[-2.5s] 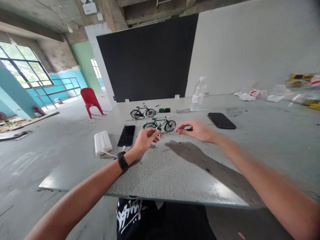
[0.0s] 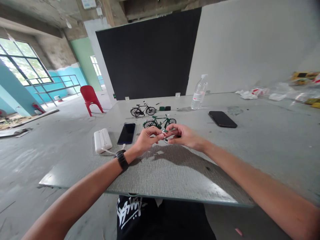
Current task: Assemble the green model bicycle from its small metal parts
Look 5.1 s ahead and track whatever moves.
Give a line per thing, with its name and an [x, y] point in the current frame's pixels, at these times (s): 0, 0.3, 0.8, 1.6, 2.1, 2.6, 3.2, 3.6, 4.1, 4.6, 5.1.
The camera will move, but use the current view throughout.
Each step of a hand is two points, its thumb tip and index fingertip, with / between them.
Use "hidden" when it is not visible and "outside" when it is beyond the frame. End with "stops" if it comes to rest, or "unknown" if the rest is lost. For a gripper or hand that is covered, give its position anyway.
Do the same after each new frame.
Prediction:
small silver handlebar: [164, 135] [160, 129] [155, 123] [155, 123] [155, 123] [159, 128] [161, 131] stops
small black screwdriver: [175, 136] [177, 132] [166, 149] [169, 148] [175, 135] [174, 131] [174, 134] [174, 134] [174, 133] [174, 133] [171, 132]
left hand: [166, 135]/[164, 137] [161, 128]/[160, 130] [157, 125]/[157, 127] [158, 124]/[157, 128] [157, 124]/[156, 126] [160, 126]/[159, 128] [161, 129]/[161, 132] stops
right hand: [167, 142]/[166, 134] [167, 132]/[167, 131] [156, 159]/[158, 155] [162, 152]/[162, 150] [163, 137]/[163, 137] [164, 132]/[162, 130] [166, 138]/[162, 132] [166, 138]/[166, 132] [165, 138]/[167, 131] [166, 136]/[169, 131] [166, 132]/[162, 132]

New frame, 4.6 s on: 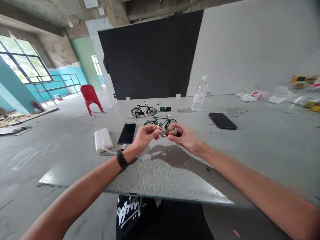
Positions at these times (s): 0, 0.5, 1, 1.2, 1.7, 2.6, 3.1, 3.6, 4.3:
small black screwdriver: [175, 134] [172, 133] [172, 131] [173, 133] [174, 127] [193, 127] [189, 131] [183, 137] [183, 137]
right hand: [167, 136]/[170, 132] [167, 133]/[163, 133] [165, 133]/[164, 130] [165, 134]/[165, 131] [167, 127]/[167, 128] [189, 128]/[188, 129] [172, 128]/[170, 126] [165, 133]/[163, 131] [164, 136]/[163, 133]

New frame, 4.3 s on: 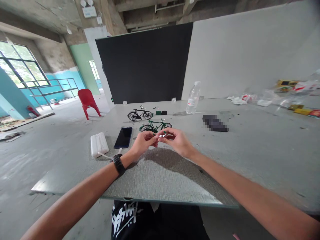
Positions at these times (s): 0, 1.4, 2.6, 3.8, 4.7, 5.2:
small silver handlebar: [162, 135] [162, 120] stops
left hand: [161, 136]/[159, 140] [147, 127]/[149, 123] [147, 127]/[150, 123] [146, 127]/[149, 123] [147, 127]/[149, 124] [146, 133]/[145, 122]
right hand: [158, 139]/[157, 137] [162, 119]/[157, 118] [163, 120]/[157, 118] [162, 123]/[159, 120] [162, 123]/[160, 121] [162, 130]/[164, 114]

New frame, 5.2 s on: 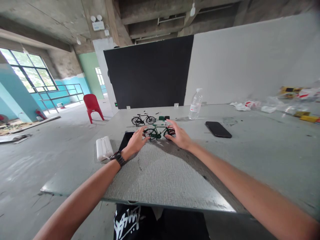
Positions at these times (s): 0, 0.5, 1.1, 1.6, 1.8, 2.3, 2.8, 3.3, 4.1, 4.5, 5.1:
green model bicycle: [159, 133] [159, 134] [158, 134] [162, 137] [163, 138] [167, 137] [165, 139] [154, 134] [146, 130] stops
small silver handlebar: [166, 125] [167, 125] [167, 125] [173, 126] [171, 125] [169, 121] [165, 121] [146, 120] [136, 120] stops
left hand: [149, 137]/[149, 127] [150, 140]/[147, 130] [148, 138]/[147, 138] [156, 146]/[156, 141] [157, 148]/[157, 140] [168, 148]/[165, 137] [166, 143]/[166, 141] [157, 136]/[156, 133] [152, 133]/[145, 128] [154, 134]/[150, 130] [154, 134]/[149, 130]
right hand: [165, 135]/[166, 120] [166, 136]/[167, 121] [166, 136]/[167, 123] [169, 132]/[167, 127] [168, 132]/[166, 129] [161, 131]/[160, 130] [159, 133]/[156, 130] [167, 123]/[166, 124] [161, 131]/[163, 133] [159, 130]/[160, 133] [160, 131]/[160, 135]

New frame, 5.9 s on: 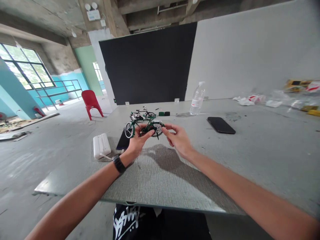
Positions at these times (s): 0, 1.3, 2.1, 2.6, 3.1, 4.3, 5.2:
green model bicycle: [145, 128] [158, 122] [157, 126] [156, 128] [157, 129] [158, 132] [157, 132]
small silver handlebar: [134, 117] [152, 111] [149, 116] [146, 118] [148, 119] [151, 122] [151, 123]
left hand: [152, 130]/[146, 126] [147, 125]/[147, 125] [149, 128]/[148, 129] [148, 129]/[148, 131] [149, 130]/[149, 132] [148, 132]/[150, 129] [136, 112]/[134, 111]
right hand: [161, 127]/[162, 126] [174, 118]/[176, 120] [172, 119]/[174, 121] [171, 123]/[172, 125] [170, 127]/[172, 127] [174, 129]/[173, 129] [173, 129]/[173, 130]

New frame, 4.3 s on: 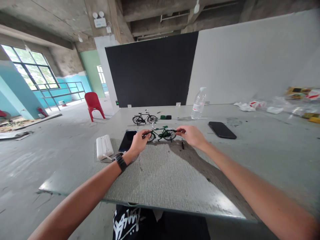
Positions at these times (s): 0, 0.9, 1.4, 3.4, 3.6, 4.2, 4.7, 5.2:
green model bicycle: [160, 135] [159, 135] [162, 134] [178, 127] [178, 128] [174, 125] stops
black model bicycle: [145, 119] [145, 119] [146, 119] hidden [154, 134] stops
small silver handlebar: [153, 125] [153, 126] [157, 125] [172, 119] [172, 124] [169, 118] stops
left hand: [150, 134]/[152, 132] [138, 115]/[136, 114] [140, 116]/[136, 112] unknown
right hand: [175, 132]/[174, 133] [175, 133]/[175, 134] [180, 132]/[178, 133] [191, 128]/[191, 127] [191, 128]/[190, 127] [190, 125]/[188, 124] [190, 124]/[188, 122] [191, 125]/[190, 125]

